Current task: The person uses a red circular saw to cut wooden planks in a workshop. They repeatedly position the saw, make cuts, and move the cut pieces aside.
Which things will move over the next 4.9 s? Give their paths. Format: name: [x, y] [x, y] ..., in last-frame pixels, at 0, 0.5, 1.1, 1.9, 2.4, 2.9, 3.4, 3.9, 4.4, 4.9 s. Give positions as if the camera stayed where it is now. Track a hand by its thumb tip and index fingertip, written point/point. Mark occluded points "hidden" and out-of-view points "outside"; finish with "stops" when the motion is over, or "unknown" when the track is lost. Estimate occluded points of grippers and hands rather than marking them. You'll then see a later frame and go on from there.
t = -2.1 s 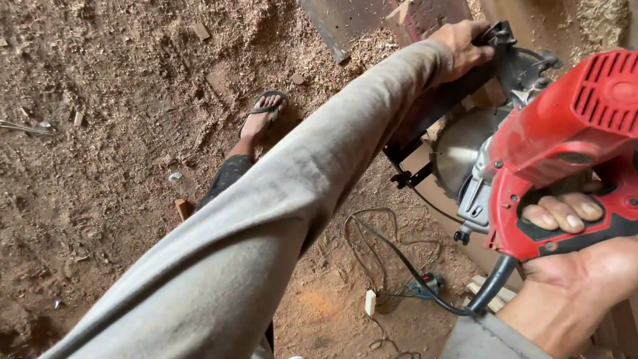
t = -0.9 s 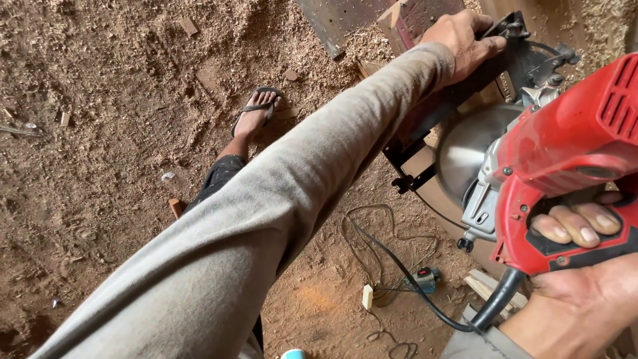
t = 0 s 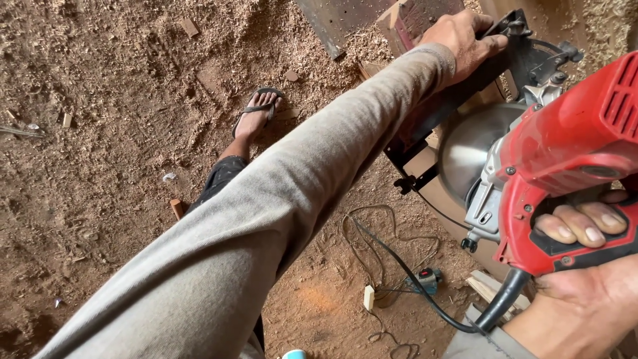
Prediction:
red circular saw: [540, 165] [542, 162] [544, 162] [546, 159] [548, 158] [548, 158] [549, 154] [554, 150] [558, 147] [565, 143]
left hand: [505, 38]/[491, 22] [507, 37]/[487, 22] [491, 46]/[496, 36] [497, 41]/[495, 33] [494, 43]/[494, 32] [494, 47]/[495, 29] [494, 45]/[498, 31] [499, 39]/[500, 29] [504, 35]/[503, 29] [509, 27]/[502, 26]
right hand: outside/[624, 208] [637, 201]/[626, 206] outside/[627, 205] outside/[629, 207] outside/[633, 205] outside/[635, 205] outside/[636, 199] outside outside outside

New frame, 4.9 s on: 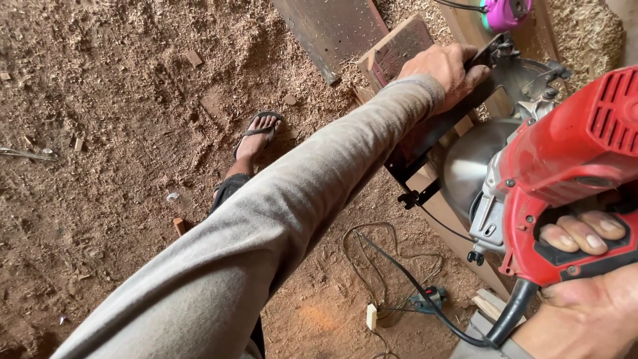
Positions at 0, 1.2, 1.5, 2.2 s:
red circular saw: [542, 175] [546, 161] [545, 162] [511, 158]
left hand: [485, 64]/[481, 61] [484, 58]/[459, 75] [484, 55]/[463, 71] [471, 67]/[445, 77]
right hand: [630, 206]/[622, 229] outside/[620, 228] outside/[616, 224] outside/[584, 207]

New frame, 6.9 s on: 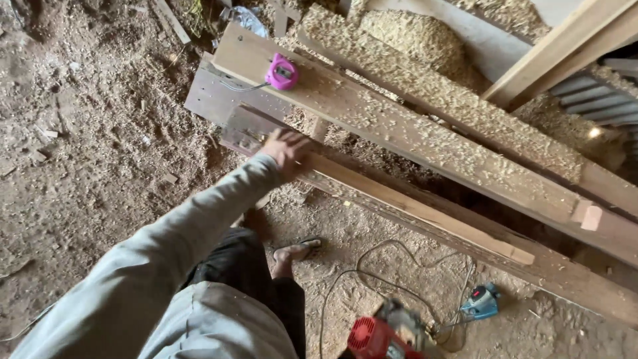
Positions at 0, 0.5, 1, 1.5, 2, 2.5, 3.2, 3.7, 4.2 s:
red circular saw: hidden [306, 208] [313, 190] [332, 190] [343, 185] stops
long pale wooden strip: [409, 204] [355, 177] [379, 206] hidden hidden hidden hidden hidden hidden
left hand: [314, 166]/[312, 152] [261, 115]/[285, 134] [285, 152]/[290, 132] [299, 146]/[301, 127] [312, 136]/[313, 114] [309, 133]/[308, 112] [307, 135]/[302, 113] stops

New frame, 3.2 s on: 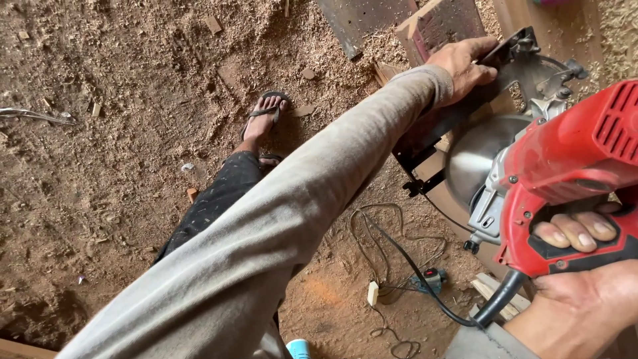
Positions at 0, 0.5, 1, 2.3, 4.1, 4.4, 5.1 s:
red circular saw: [541, 170] [540, 169] [542, 169] [552, 159] [560, 158] stops
left hand: [493, 72]/[496, 37] [491, 71]/[495, 34] [494, 68]/[497, 34] [494, 65]/[496, 35] [497, 61]/[493, 37] [499, 61]/[485, 45] [501, 55]/[468, 54]

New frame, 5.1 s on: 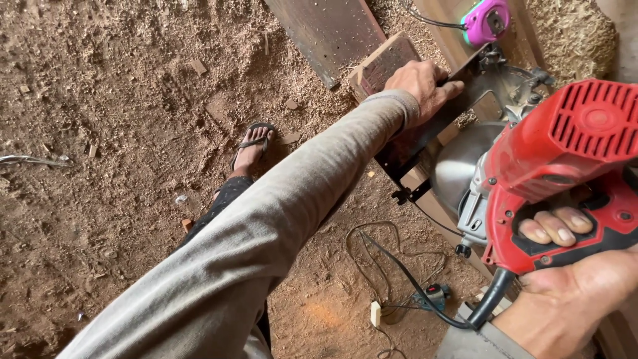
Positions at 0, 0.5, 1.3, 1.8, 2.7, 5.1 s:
red circular saw: [525, 170] [521, 164] [519, 156] [507, 165] [505, 157] hidden
long pale wooden strip: hidden hidden [571, 304] [571, 304] [571, 304] [486, 214]
left hand: [462, 83]/[435, 81] [458, 79]/[444, 76] [459, 82]/[436, 64] [444, 91]/[426, 94] [445, 91]/[431, 94] [452, 184]/[453, 181]

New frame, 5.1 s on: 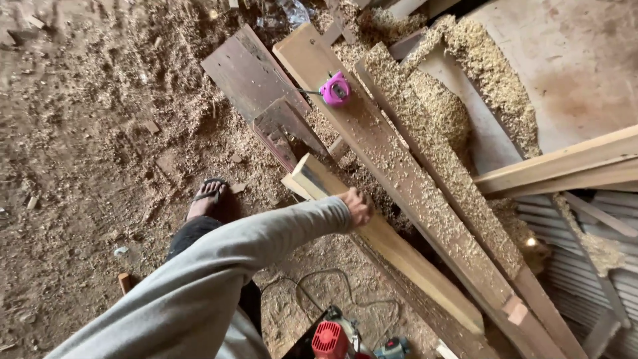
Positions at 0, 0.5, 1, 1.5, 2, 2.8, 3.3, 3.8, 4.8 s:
red circular saw: hidden hidden [342, 268] [345, 223] [360, 220] [356, 211] [357, 212] [356, 212] [352, 211]
long pale wooden strip: [391, 242] [387, 241] [399, 240] [251, 183] stops
left hand: [360, 217]/[362, 215] [363, 205]/[362, 199] [323, 142]/[321, 137] [319, 170]/[326, 141] [340, 156]/[343, 137] [335, 148]/[340, 134] [337, 148]/[339, 134] [333, 147]/[337, 137] [327, 146]/[333, 144]

